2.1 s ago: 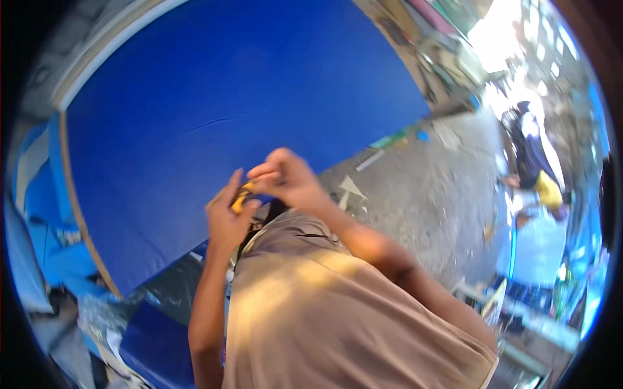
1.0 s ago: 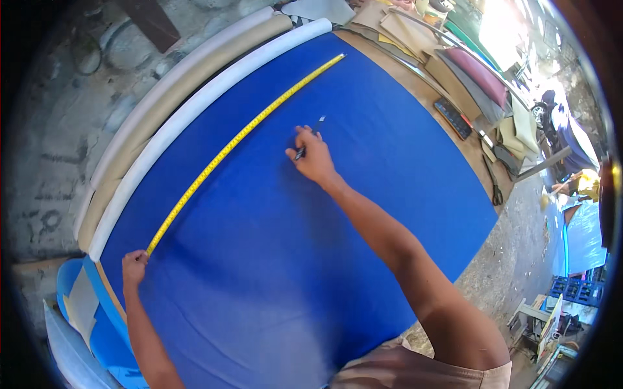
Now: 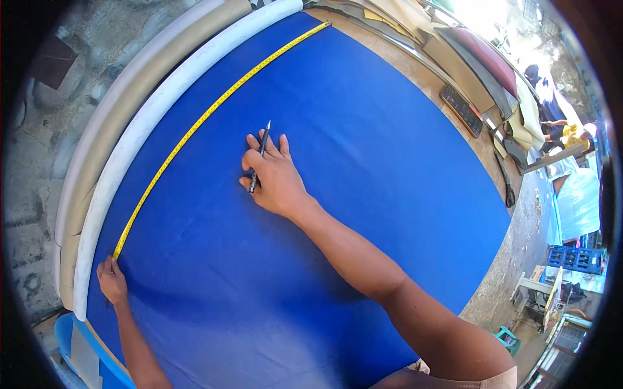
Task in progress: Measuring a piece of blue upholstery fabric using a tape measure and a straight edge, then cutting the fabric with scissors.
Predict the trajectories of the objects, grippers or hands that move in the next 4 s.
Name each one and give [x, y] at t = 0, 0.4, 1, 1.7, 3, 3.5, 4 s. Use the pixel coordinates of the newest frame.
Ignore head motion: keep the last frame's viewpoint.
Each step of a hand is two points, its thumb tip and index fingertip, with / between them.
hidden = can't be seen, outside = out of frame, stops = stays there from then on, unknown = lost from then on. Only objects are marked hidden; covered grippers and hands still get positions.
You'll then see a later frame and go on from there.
yellow and black tape measure: [202, 119] [196, 130] [153, 190] [153, 192] outside [125, 330] [111, 276]
black pen: [261, 154] [269, 154] [160, 173] [158, 173] [387, 334] [141, 298] [127, 276]
left hand: [112, 261]/[109, 257] [115, 261]/[111, 258] [119, 258]/[115, 255] [119, 257]/[115, 254] outside [125, 374]/[123, 370] [99, 331]/[97, 326]
right hand: [250, 178]/[252, 168] [248, 169]/[250, 156] [151, 192]/[150, 190] [152, 190]/[153, 189] [340, 316]/[349, 304] [136, 299]/[138, 292] [119, 277]/[122, 263]

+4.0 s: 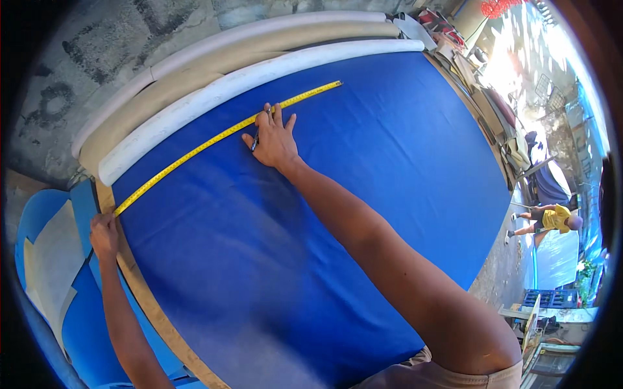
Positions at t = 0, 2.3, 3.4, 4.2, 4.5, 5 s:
yellow and black tape measure: [220, 136] [212, 143] [364, 245] [472, 330] [480, 334] [464, 342]
black pen: [257, 138] [158, 175] hidden [502, 333] hidden hidden
left hand: [111, 219]/[110, 213] [121, 212]/[118, 206] outside [487, 345]/[471, 332] [496, 347]/[492, 334] outside
right hand: [245, 135]/[261, 123] [150, 190]/[151, 192] [482, 283]/[465, 279] [498, 332]/[492, 330] [493, 335]/[478, 340] [483, 336]/[465, 339]

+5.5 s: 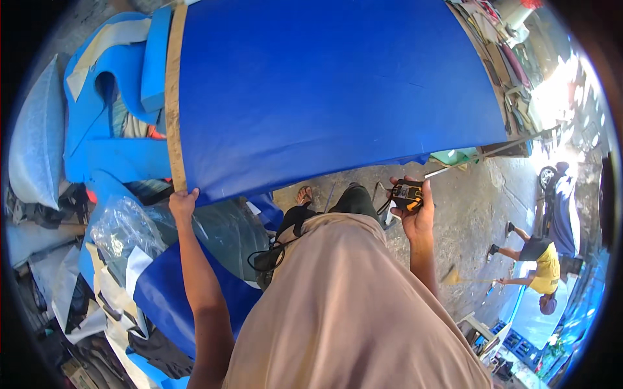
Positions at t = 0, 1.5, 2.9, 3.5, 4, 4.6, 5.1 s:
yellow and black tape measure: [408, 194] [482, 103] stops
long L-shaped metal straight edge: [496, 151] [496, 151] [496, 151] [523, 167] [535, 209] [505, 246] [461, 244]
left hand: [195, 191]/[188, 202] [419, 123]/[408, 104] [432, 124]/[426, 103] [396, 154]/[383, 137] [402, 230]/[395, 215] [414, 261]/[412, 246] [419, 288]/[410, 286]
right hand: [426, 181]/[405, 176] [477, 96]/[481, 89] [553, 125]/[556, 132] [559, 164]/[558, 166] [586, 215]/[584, 212] unknown

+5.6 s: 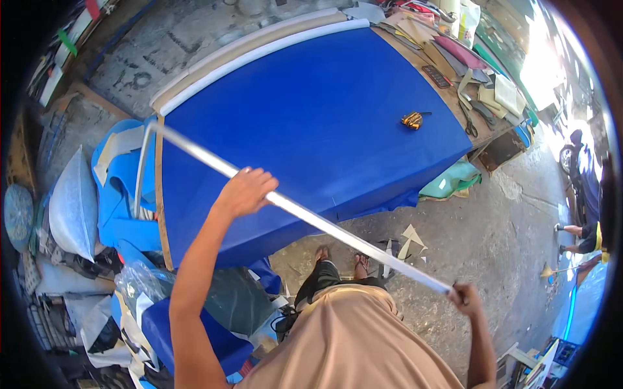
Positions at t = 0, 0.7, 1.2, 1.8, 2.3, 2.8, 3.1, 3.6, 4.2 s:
black pen: hidden [355, 274] [353, 258] [352, 261] [345, 259] [350, 253] [351, 253] [348, 256] [348, 260]
long L-shaped metal straight edge: [297, 210] [301, 144] [302, 142] [304, 154] [305, 164] [306, 161] [306, 160] [306, 160] [301, 142]
left hand: [268, 199]/[271, 187] [292, 127]/[297, 118] [291, 112]/[284, 102] [289, 115]/[283, 102] unknown
right hand: [452, 294]/[454, 299] [348, 265]/[348, 277] [346, 247]/[346, 260] [344, 252]/[347, 261] [341, 247]/[345, 249] [342, 244]/[346, 247] [343, 244]/[346, 247] [343, 245]/[347, 247] [345, 249]/[346, 252]

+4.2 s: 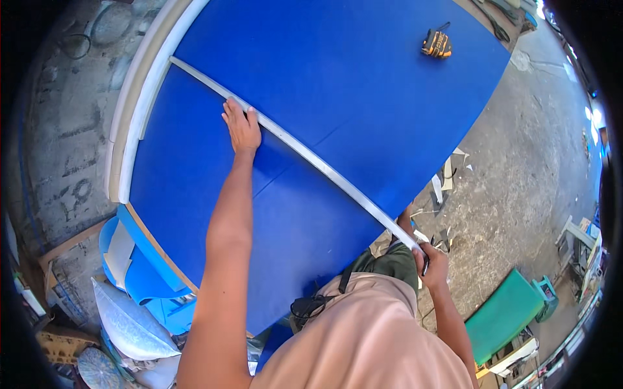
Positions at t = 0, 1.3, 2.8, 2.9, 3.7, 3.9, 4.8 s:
black pen: [425, 264] [423, 263] [279, 73] [242, 59] [196, 68] stops
long L-shaped metal straight edge: [292, 142] [293, 144] [265, 122] [258, 117] [231, 98] stops
right hand: [417, 253]/[419, 253] [416, 253]/[420, 255] [270, 76]/[265, 69] [229, 63]/[224, 60] [196, 76]/[195, 65] stops

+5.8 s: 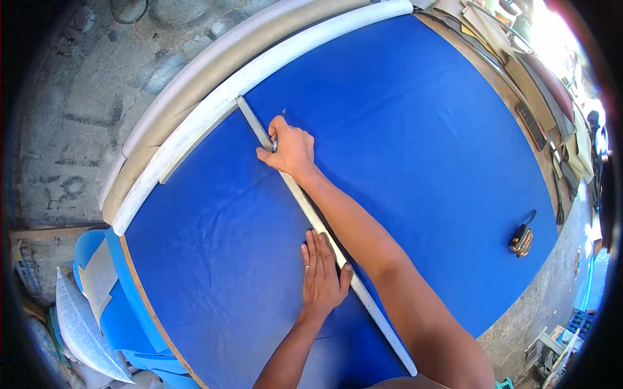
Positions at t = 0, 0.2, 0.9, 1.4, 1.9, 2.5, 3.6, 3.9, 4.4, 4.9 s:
black pen: [275, 140] [268, 126] [249, 91] [246, 95] [258, 112] hidden hidden hidden [416, 346] [391, 315]
long L-shaped metal straight edge: [311, 216] [310, 210] [308, 208] [307, 211] [311, 215] [334, 251] [351, 277] [359, 288] [366, 301] [374, 311]
left hand: [347, 263]/[322, 235] [350, 263]/[325, 235] [349, 265]/[326, 237] [346, 265]/[322, 237] [345, 263]/[323, 235] [348, 269]/[317, 227] [349, 273]/[316, 225] [347, 269]/[315, 222] [340, 262]/[311, 217] [335, 252]/[305, 214]
right hand: [267, 147]/[275, 134] [264, 107]/[271, 100] [252, 100]/[255, 101] [253, 108]/[257, 109] [261, 119]/[264, 120] [365, 271]/[367, 272] [393, 315]/[389, 312] [399, 328]/[400, 326] [408, 344]/[406, 341] [398, 332]/[401, 329]

